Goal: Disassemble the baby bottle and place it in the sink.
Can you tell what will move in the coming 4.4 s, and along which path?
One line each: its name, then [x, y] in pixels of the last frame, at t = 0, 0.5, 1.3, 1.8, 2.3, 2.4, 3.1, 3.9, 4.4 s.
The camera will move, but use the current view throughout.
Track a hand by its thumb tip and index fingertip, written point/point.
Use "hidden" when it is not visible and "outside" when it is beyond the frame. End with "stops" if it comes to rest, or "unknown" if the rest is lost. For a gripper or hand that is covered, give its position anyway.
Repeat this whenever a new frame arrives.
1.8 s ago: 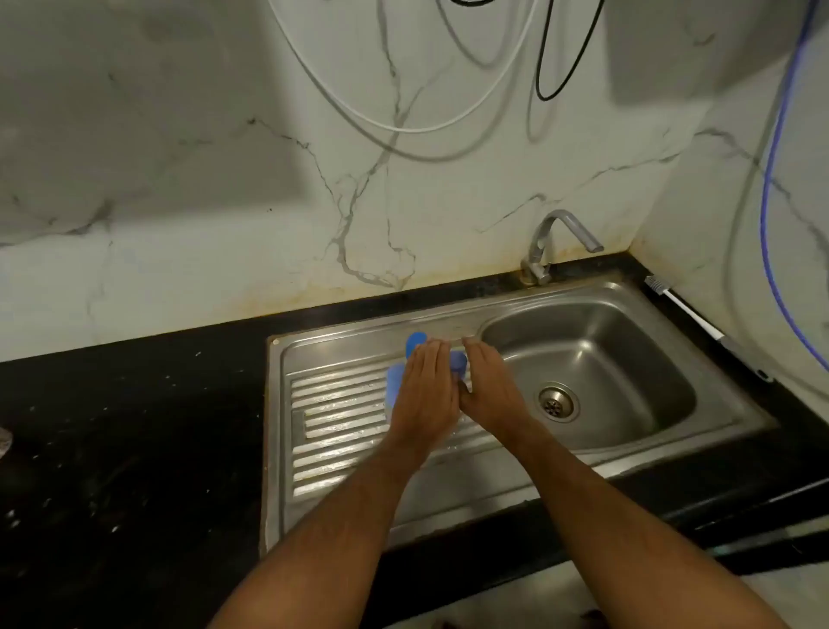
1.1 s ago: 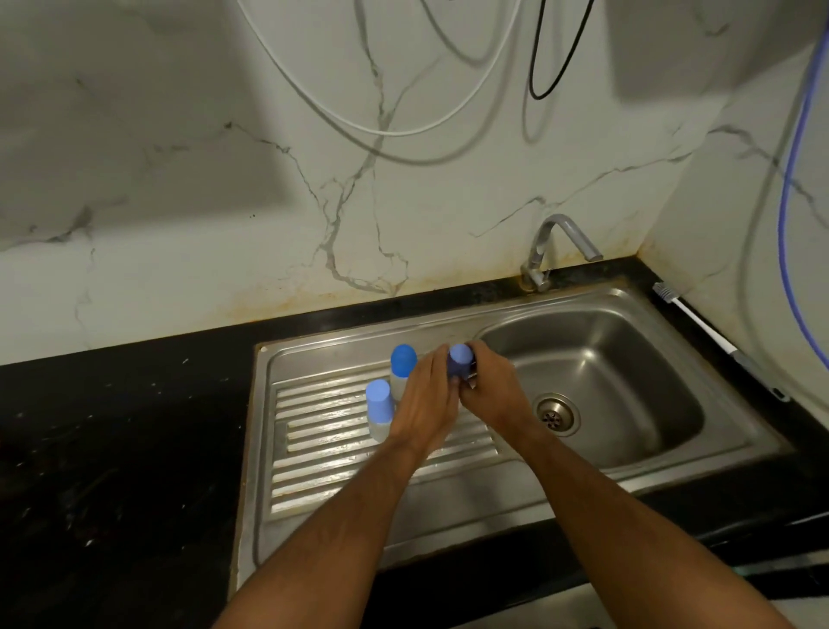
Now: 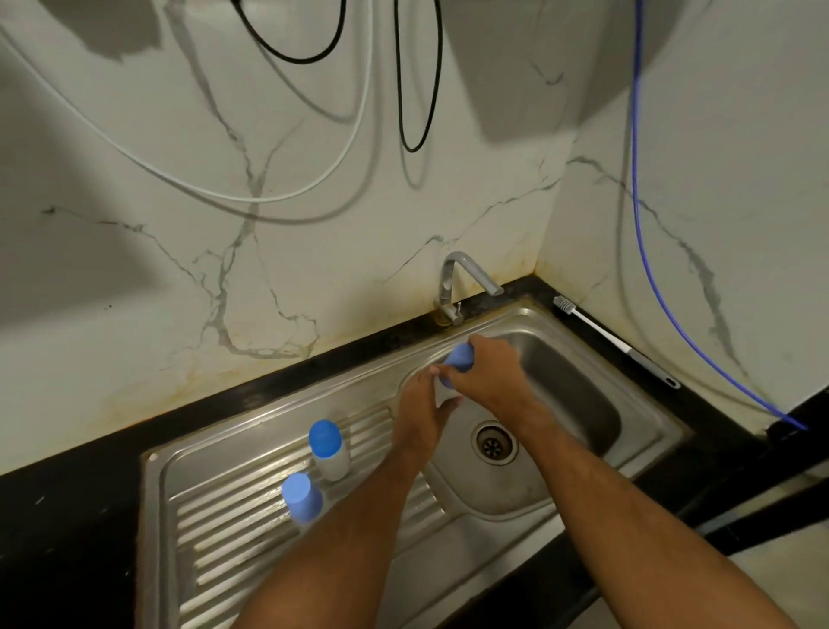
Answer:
small clear baby bottle body: [443, 386] [469, 360] [486, 367] [465, 371] [470, 387] [471, 393] [491, 388] [485, 394] [482, 390]
small periwinkle bottle cap: [460, 358] [477, 336] [491, 349] [498, 355] [507, 383] [512, 393] [524, 397] stops
periwinkle screw ring: [448, 375] [470, 348] [486, 363] [457, 360] [457, 373] [457, 378] [485, 366] [484, 379] [475, 370]
small clear bottle nipple: hidden hidden hidden [455, 352] [455, 364] [456, 369] [492, 358] [487, 372] [481, 361]
left hand: [459, 396]/[447, 373] [484, 366]/[469, 349] [501, 362]/[490, 364] [475, 376]/[454, 360] [473, 390]/[453, 377] [475, 394]/[454, 381] [490, 387]/[469, 370] [482, 397]/[471, 387] [477, 391]/[464, 377]
right hand: [442, 370]/[464, 366] [470, 349]/[480, 348] [480, 354]/[489, 347] [492, 365]/[495, 357] [507, 391]/[509, 376] [505, 386]/[508, 373] [477, 371]/[497, 374] [488, 392]/[467, 366] [471, 381]/[471, 355]

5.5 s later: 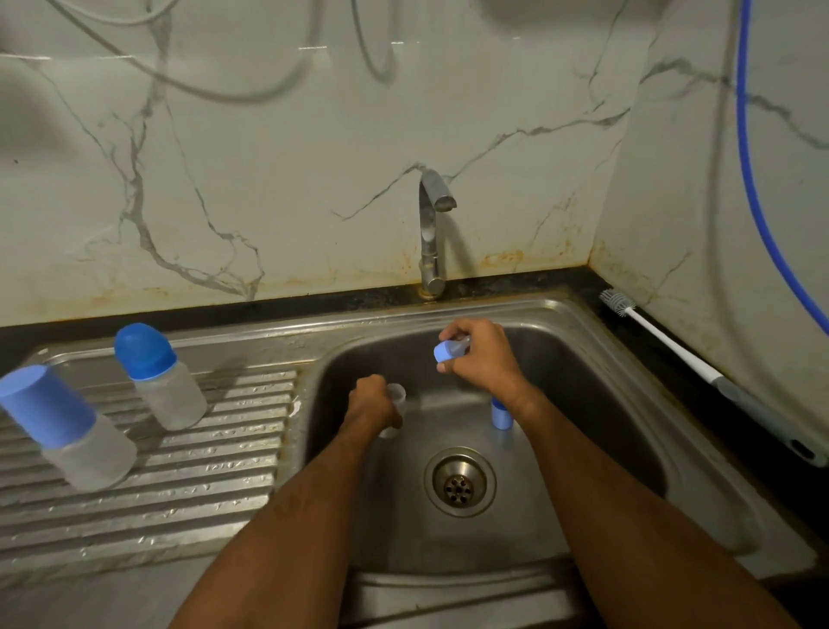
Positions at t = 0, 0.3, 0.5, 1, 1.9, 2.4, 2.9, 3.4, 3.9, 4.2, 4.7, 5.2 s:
periwinkle screw ring: [447, 351] [449, 351] [452, 351] [444, 340] [455, 359] [455, 360] [457, 358] [459, 366] [474, 357] [520, 365] [531, 419] [527, 423]
small clear bottle nipple: [461, 345] [465, 345] [466, 346] [459, 330] [454, 358] [449, 361] [444, 363] [439, 365] [427, 373] [441, 381] [464, 411] [462, 413]
left hand: [403, 425]/[383, 395] [405, 428]/[388, 397] [408, 416]/[389, 389] [416, 351]/[423, 357] [454, 359]/[460, 356] [453, 365]/[462, 361] [454, 355]/[456, 354] [435, 358]/[451, 359] [437, 374]/[434, 363] [448, 389]/[446, 381] [466, 422]/[462, 410] [461, 427]/[461, 422]
right hand: [440, 367]/[444, 342] [441, 365]/[446, 341] [443, 366]/[449, 341] [432, 356]/[443, 327] [452, 358]/[458, 341] [446, 360]/[456, 349] [452, 362]/[454, 345] [448, 379]/[447, 349] [467, 363]/[472, 346] [522, 372]/[523, 361] [541, 415]/[544, 397] [534, 415]/[536, 406]

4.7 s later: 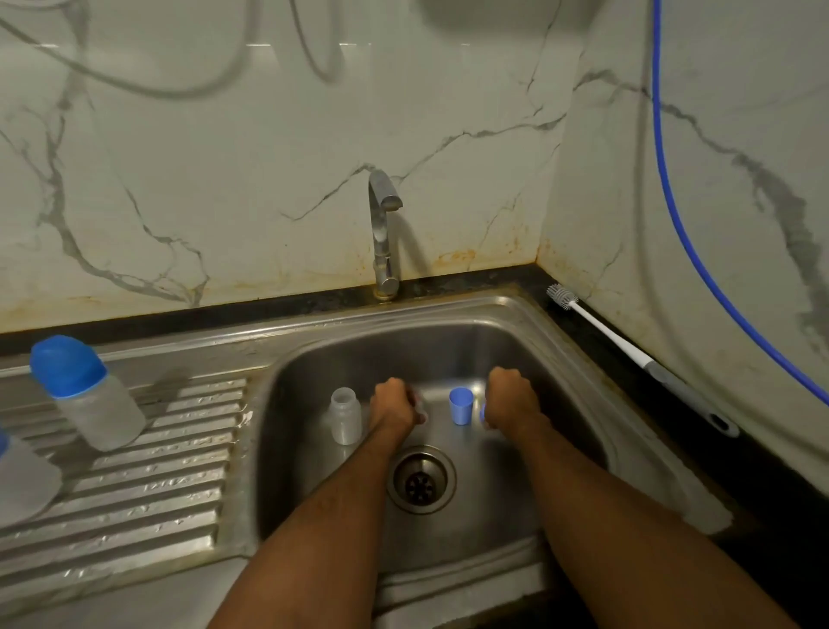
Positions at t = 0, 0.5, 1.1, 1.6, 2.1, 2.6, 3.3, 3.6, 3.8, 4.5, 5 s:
periwinkle screw ring: [484, 414] [481, 418] [477, 422] [485, 430] stops
wide clear baby bottle body: [104, 414] [104, 414] [104, 414] [104, 414] [104, 414] [84, 424] [109, 402] [203, 382] [291, 369] [392, 389] [403, 398]
blue domed bottle cap: [66, 366] [66, 366] [66, 366] [66, 366] [66, 366] [40, 379] [75, 361] [178, 339] [275, 326] [397, 347] [418, 367]
sky blue screw ring: hidden hidden hidden hidden hidden [86, 393] [114, 379] [206, 357] [290, 346] [386, 369] [402, 375]
left hand: [422, 421]/[418, 409] [419, 427]/[419, 421] [412, 415]/[418, 413] [418, 391]/[417, 378] [239, 384]/[230, 369] [132, 453]/[98, 440] [142, 432]/[106, 411] [233, 391]/[208, 370] [312, 378]/[293, 359] [413, 400]/[383, 356] [417, 416]/[399, 378]
right hand: [493, 409]/[496, 392] [487, 410]/[489, 401] [486, 410]/[489, 404] [491, 396]/[497, 394] [281, 373]/[304, 318] [121, 425]/[153, 352] [115, 421]/[131, 363] [210, 397]/[221, 339] [292, 387]/[299, 335] [363, 352]/[395, 339] [401, 382]/[407, 353]

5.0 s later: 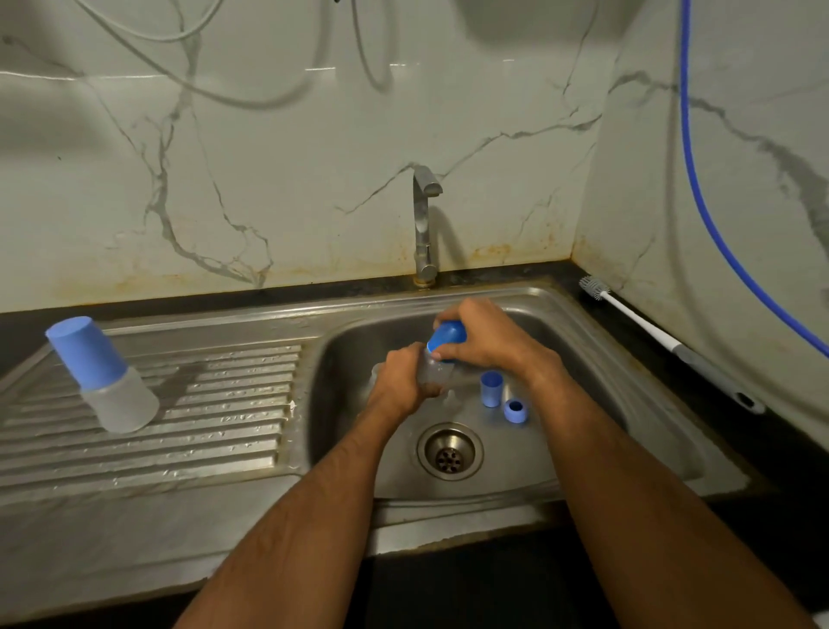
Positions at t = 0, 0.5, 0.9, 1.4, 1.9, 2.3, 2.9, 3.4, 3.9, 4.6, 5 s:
wide clear baby bottle body: [434, 371] [437, 379] [416, 370] [418, 364] [418, 362] [427, 367] [424, 373] [423, 378] [426, 386] [385, 445] [381, 456]
blue domed bottle cap: [448, 336] [447, 340] [490, 337] [536, 435] [533, 446] stops
sky blue screw ring: [434, 353] [444, 362] [418, 345] [419, 338] [422, 337] [447, 357] [434, 348] [433, 355] stops
wide clear bottle nipple: hidden hidden [420, 328] [420, 321] [425, 320] [434, 327] [448, 339] [445, 346] stops
left hand: [446, 391]/[431, 356] [451, 392]/[436, 357] [434, 389]/[411, 356] [439, 379]/[415, 353] [439, 378]/[414, 350] [439, 384]/[424, 344] [436, 397]/[433, 366] [438, 402]/[428, 368] [448, 405]/[437, 362] [391, 452]/[382, 393] [387, 456]/[375, 416]
right hand: [433, 355]/[439, 330] [419, 345]/[457, 346] [483, 359]/[485, 338] [533, 432]/[534, 405] [520, 394]/[524, 384] [428, 329]/[454, 359] [422, 359]/[440, 323] [435, 365]/[430, 339] [425, 370]/[424, 345] [430, 366]/[432, 341] [431, 366]/[434, 342]

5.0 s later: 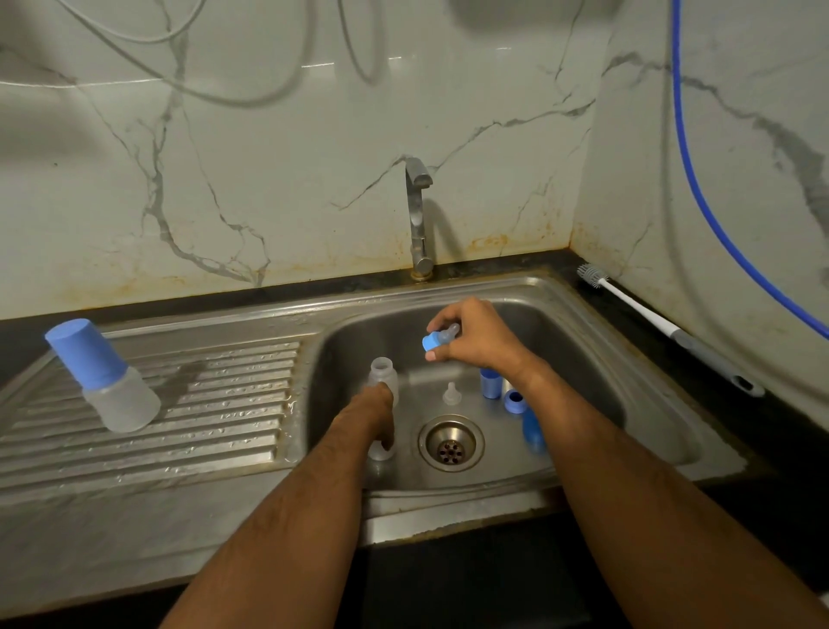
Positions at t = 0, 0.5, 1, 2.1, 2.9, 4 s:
sky blue screw ring: [433, 342] [435, 338] [441, 341] [438, 339] [445, 350] [447, 334]
wide clear bottle nipple: [448, 333] [450, 331] [454, 337] [437, 339] hidden [419, 348]
left hand: [389, 443]/[376, 404] [407, 394]/[390, 358] [431, 341]/[439, 345] [434, 339]/[436, 335] [431, 345]/[433, 344] [427, 354]/[423, 349]

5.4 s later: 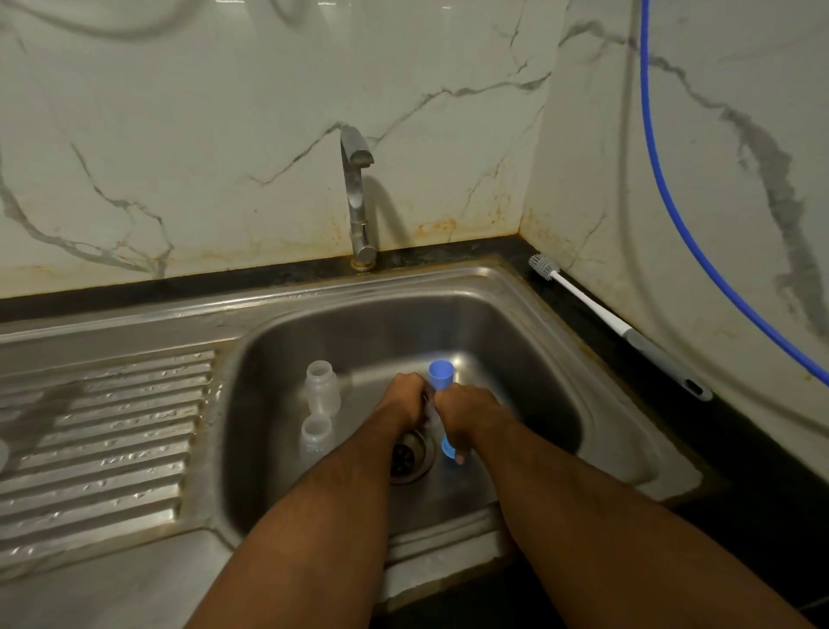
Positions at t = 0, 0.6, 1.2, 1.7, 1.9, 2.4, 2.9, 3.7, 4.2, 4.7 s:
baby bottle with tall periwinkle cap: outside outside outside outside outside outside [33, 380] [342, 317] [355, 344] [371, 351]
left hand: [415, 414]/[425, 412] [424, 410]/[427, 400] [280, 381]/[275, 371] outside outside outside [77, 449]/[29, 402] [372, 366]/[340, 323] [376, 391]/[345, 340] [385, 395]/[367, 355]
right hand: [455, 431]/[449, 415] [442, 417]/[442, 404] [331, 373]/[350, 346] [54, 458]/[96, 408] outside/[14, 443] outside [27, 445]/[46, 385] [342, 367]/[349, 324] [322, 338]/[359, 319] [347, 343]/[376, 332]

